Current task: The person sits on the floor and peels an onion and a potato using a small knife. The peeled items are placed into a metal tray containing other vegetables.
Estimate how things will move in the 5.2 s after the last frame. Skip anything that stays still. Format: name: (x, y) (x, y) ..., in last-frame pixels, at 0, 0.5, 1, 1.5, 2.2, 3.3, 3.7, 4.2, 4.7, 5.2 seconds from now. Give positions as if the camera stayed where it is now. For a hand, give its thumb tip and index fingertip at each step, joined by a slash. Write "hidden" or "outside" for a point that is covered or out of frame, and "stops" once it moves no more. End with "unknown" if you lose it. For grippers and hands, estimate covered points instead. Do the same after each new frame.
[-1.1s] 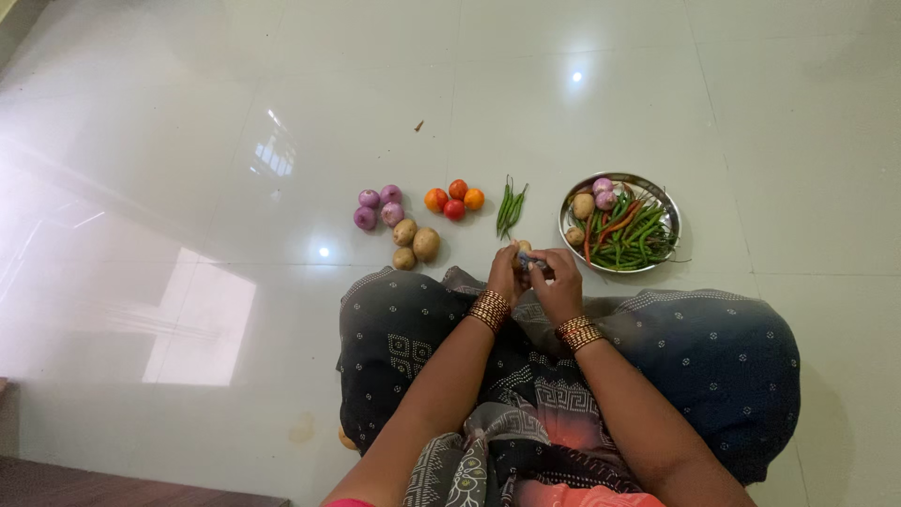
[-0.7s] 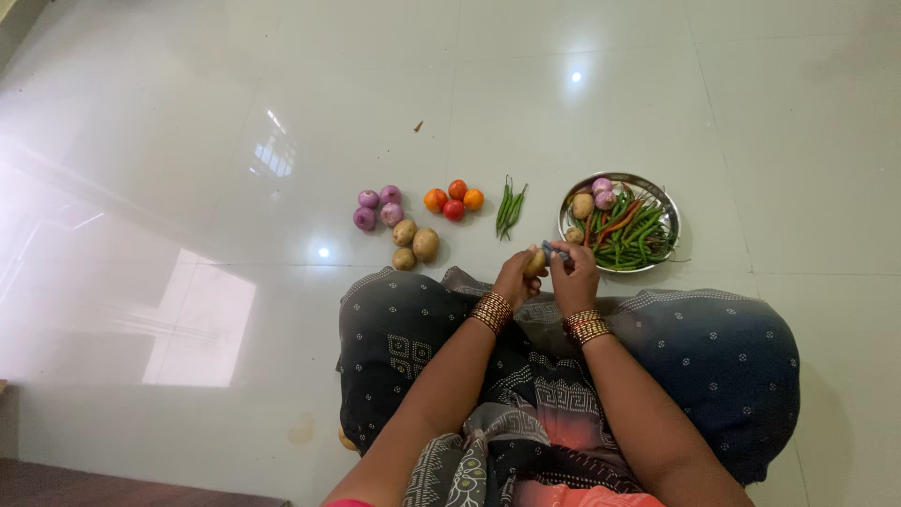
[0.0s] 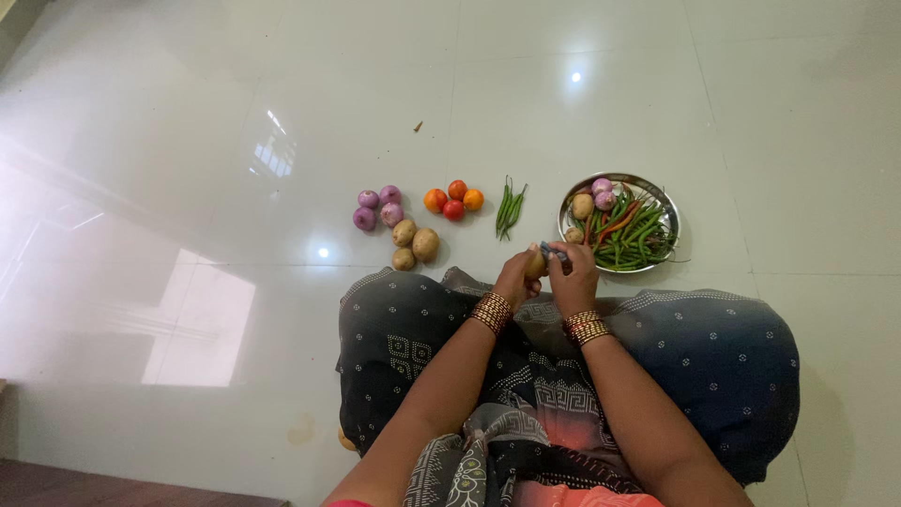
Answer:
small blue-grey peeling knife: (555, 253) (550, 255) (533, 262) (541, 260) (540, 260) (558, 252) (541, 259) (557, 252) (563, 251) (552, 256)
left hand: (530, 244)/(543, 258) (523, 238)/(538, 257) (509, 238)/(526, 249) (510, 242)/(522, 246) (512, 242)/(523, 244) (528, 249)/(535, 250) (519, 240)/(523, 242) (528, 241)/(523, 244) (535, 247)/(544, 245) (523, 243)/(531, 245)
right hand: (552, 255)/(553, 246) (547, 256)/(548, 247) (533, 265)/(531, 254) (538, 262)/(536, 251) (536, 262)/(535, 252) (555, 255)/(553, 246) (539, 259)/(538, 250) (555, 253)/(553, 246) (562, 251)/(559, 244) (550, 255)/(548, 248)

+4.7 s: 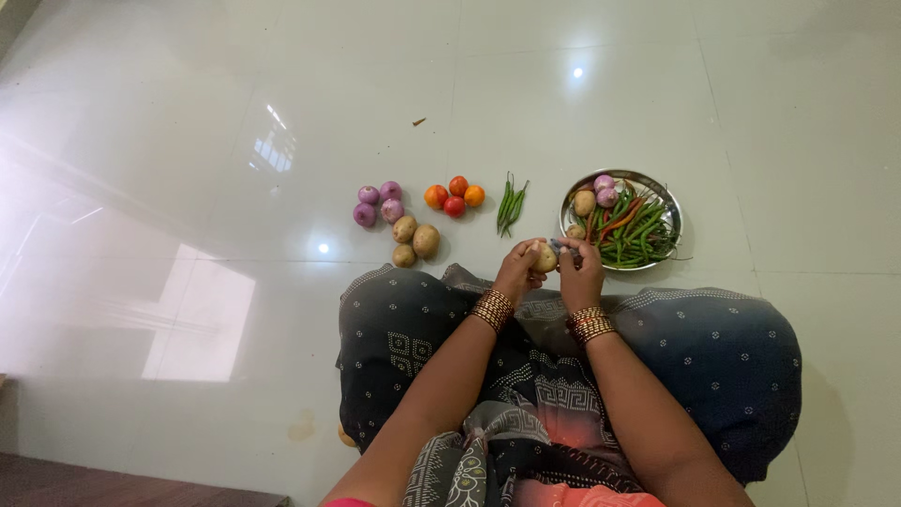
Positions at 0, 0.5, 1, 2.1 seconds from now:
light brown potato: (543, 259) (530, 253) (525, 249) (545, 262)
small blue-grey peeling knife: (565, 249) (554, 254) (542, 257) (570, 251)
left hand: (537, 245)/(545, 244) (524, 241)/(532, 243) (519, 237)/(525, 241) (541, 251)/(551, 249)
right hand: (563, 249)/(561, 242) (551, 254)/(549, 247) (541, 258)/(540, 249) (568, 250)/(563, 243)

